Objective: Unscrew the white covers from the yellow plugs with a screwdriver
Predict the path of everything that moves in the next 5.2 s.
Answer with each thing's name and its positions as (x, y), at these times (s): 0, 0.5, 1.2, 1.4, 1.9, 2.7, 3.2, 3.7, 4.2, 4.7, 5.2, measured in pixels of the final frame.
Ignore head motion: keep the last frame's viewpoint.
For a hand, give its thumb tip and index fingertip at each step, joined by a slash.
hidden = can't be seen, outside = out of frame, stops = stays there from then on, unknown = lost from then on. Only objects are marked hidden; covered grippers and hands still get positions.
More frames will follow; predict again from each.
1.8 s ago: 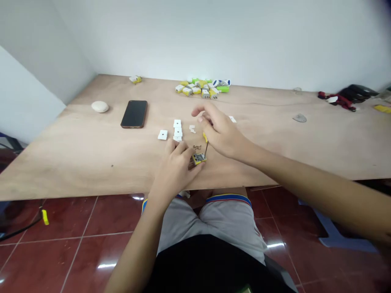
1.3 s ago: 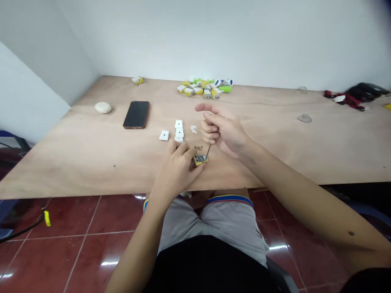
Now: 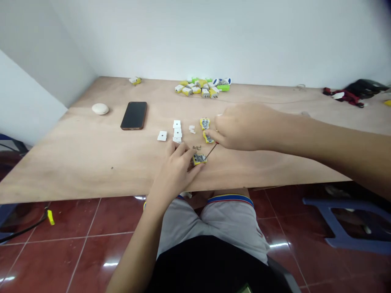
open yellow plug: (199, 160) (200, 159) (200, 160) (200, 160) (199, 160) (199, 160) (199, 159) (198, 163) (194, 165) (199, 167) (201, 166)
left hand: (200, 163)/(197, 157) (201, 163)/(198, 157) (201, 163)/(199, 157) (201, 162)/(200, 155) (201, 163)/(199, 155) (201, 163)/(198, 154) (201, 163)/(198, 155) (202, 175)/(194, 161) (201, 174)/(193, 163) (200, 169)/(193, 169) (202, 173)/(199, 163)
right hand: (208, 135)/(231, 136) (206, 143)/(229, 139) (204, 144)/(202, 149) (207, 147)/(203, 149) (211, 148)/(205, 153) (203, 141)/(199, 144) (213, 139)/(201, 140) (209, 155)/(208, 158) (202, 160)/(203, 162) (208, 165)/(210, 172) (211, 161)/(215, 166)

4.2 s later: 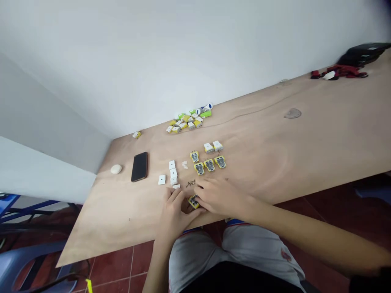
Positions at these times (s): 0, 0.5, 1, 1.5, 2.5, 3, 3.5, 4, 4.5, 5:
small screwdriver: hidden hidden hidden hidden (187, 183) (196, 183) (193, 187) (204, 170) (211, 195) (208, 197)
right hand: (198, 197)/(200, 196) (206, 199)/(209, 205) (207, 195)/(212, 198) (200, 185)/(189, 180) (195, 165)/(189, 176) (191, 174)/(195, 178) (195, 181)/(190, 184) (196, 173)/(206, 177) (204, 192)/(207, 196) (204, 192)/(204, 196)

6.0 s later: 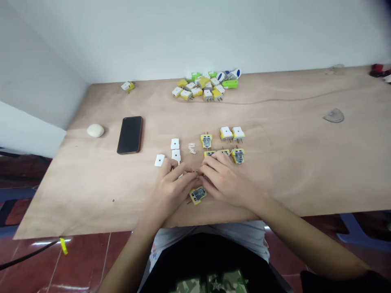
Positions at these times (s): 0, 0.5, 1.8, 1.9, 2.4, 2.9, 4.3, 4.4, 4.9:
small screwdriver: hidden hidden (234, 172) (248, 171) hidden hidden (273, 176) (271, 175) (281, 164)
open yellow plug: (197, 195) (197, 195) (197, 195) (197, 195) (197, 195) (197, 195) (256, 169) (254, 167) (264, 155)
white square plug cover: (227, 132) (227, 132) (227, 132) (227, 132) (227, 132) (227, 132) (227, 132) (227, 132) (228, 124)
small white plastic clamp: hidden (197, 172) (195, 169) (195, 169) (184, 170) hidden hidden hidden hidden
left hand: (197, 176)/(197, 181) (196, 173)/(195, 178) (192, 170)/(195, 172) (189, 168)/(193, 170) (179, 171)/(182, 172) (187, 148)/(189, 152) (206, 171)/(213, 170) (218, 153)/(223, 152) (230, 139)/(241, 131)
right hand: (202, 177)/(202, 178) (204, 175)/(201, 176) (219, 164)/(213, 160) (227, 164)/(223, 165) (210, 177)/(211, 182) (207, 192)/(197, 186) (251, 175)/(260, 172) (249, 173)/(258, 168) (263, 162)/(263, 155)

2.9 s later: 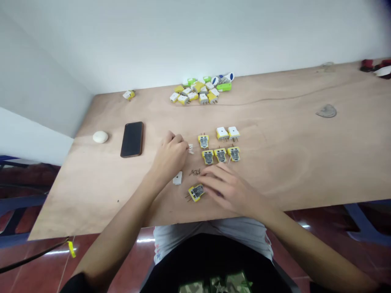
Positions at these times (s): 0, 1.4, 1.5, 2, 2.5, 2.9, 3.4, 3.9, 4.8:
small screwdriver: hidden (269, 171) (266, 171) (276, 160) (235, 124) (225, 132) (241, 152) (235, 157) (240, 177)
open yellow plug: (196, 192) (252, 166) (250, 164) (259, 153) (233, 145) (214, 140) stops
yellow plug: (222, 133) (222, 133) (222, 133) (222, 126) (221, 117) (219, 137) (217, 161) (215, 186) (216, 182)
yellow plug with white cover: (233, 133) (233, 133) (233, 133) (235, 133) (230, 119) (215, 194) (233, 186) (232, 182) hidden
white square plug cover: (222, 132) (222, 132) (222, 132) (222, 124) (222, 115) (220, 135) (217, 160) (214, 184) (218, 180)
left hand: (186, 149)/(188, 153) (203, 169)/(209, 168) (213, 152)/(218, 150) (226, 139)/(237, 131) (221, 126)/(233, 112) (204, 200)/(222, 188) (223, 188)/(239, 177) (218, 195)/(227, 187) (179, 175)/(181, 169)
right hand: (205, 189)/(196, 184) (248, 172)/(256, 169) (246, 170)/(254, 165) (258, 159)/(258, 153) (225, 132)/(229, 128) (215, 141)/(215, 139) (227, 150)/(221, 151) (224, 156)/(218, 154) (220, 187)/(215, 177)

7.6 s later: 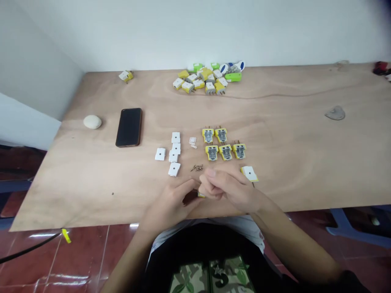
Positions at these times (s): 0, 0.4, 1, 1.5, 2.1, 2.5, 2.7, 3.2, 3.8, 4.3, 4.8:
small screwdriver: hidden hidden hidden (215, 193) (218, 188) (219, 186) (217, 187) (216, 188) (217, 187) stops
yellow plug: (201, 194) (204, 194) (208, 194) (212, 196) (211, 194) stops
left hand: (201, 196)/(202, 196) (205, 195)/(207, 198) (210, 196)/(202, 204) (206, 198)/(192, 208) (207, 195)/(193, 207) (207, 195)/(193, 207) (206, 194)/(194, 207) (206, 195)/(194, 208) (206, 195)/(205, 200) (209, 196)/(211, 199) (209, 196)/(210, 199)
right hand: (204, 171)/(219, 202) (208, 157)/(192, 171) (206, 166)/(197, 198) (207, 158)/(206, 170) (222, 179)/(222, 182) (233, 176)/(223, 179) (230, 184)/(214, 185) (228, 179)/(219, 182) (222, 184)/(210, 184) (219, 187)/(211, 188) (218, 187)/(207, 187)

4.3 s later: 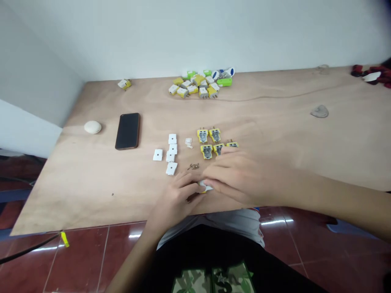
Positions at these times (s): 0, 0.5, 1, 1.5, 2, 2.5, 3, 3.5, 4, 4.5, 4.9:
small screwdriver: (212, 182) (213, 181) (217, 180) (222, 175) (203, 171) (188, 168) (168, 158) (221, 173) (215, 174) (224, 166) (223, 167)
yellow plug: (205, 188) (206, 187) (206, 187) (205, 187) (196, 193) (197, 193) (197, 193) (204, 185) stops
white square plug cover: (206, 186) (206, 185) (207, 185) (206, 185) (198, 190) (182, 171) (155, 156) (162, 151) stops
left hand: (205, 192)/(206, 195) (204, 192)/(206, 195) (203, 192)/(205, 194) (204, 192)/(206, 193) (192, 198)/(195, 192) (193, 201)/(192, 195) (193, 201)/(193, 199) (202, 192)/(205, 191) stops
right hand: (212, 181)/(205, 183) (211, 181)/(202, 183) (213, 182)/(203, 187) (208, 182)/(209, 187) (201, 199)/(198, 191) (187, 171)/(180, 170) (161, 163)/(166, 168) (230, 151)/(238, 173) (223, 153)/(231, 174) (229, 154)/(229, 178) (226, 154)/(228, 179)

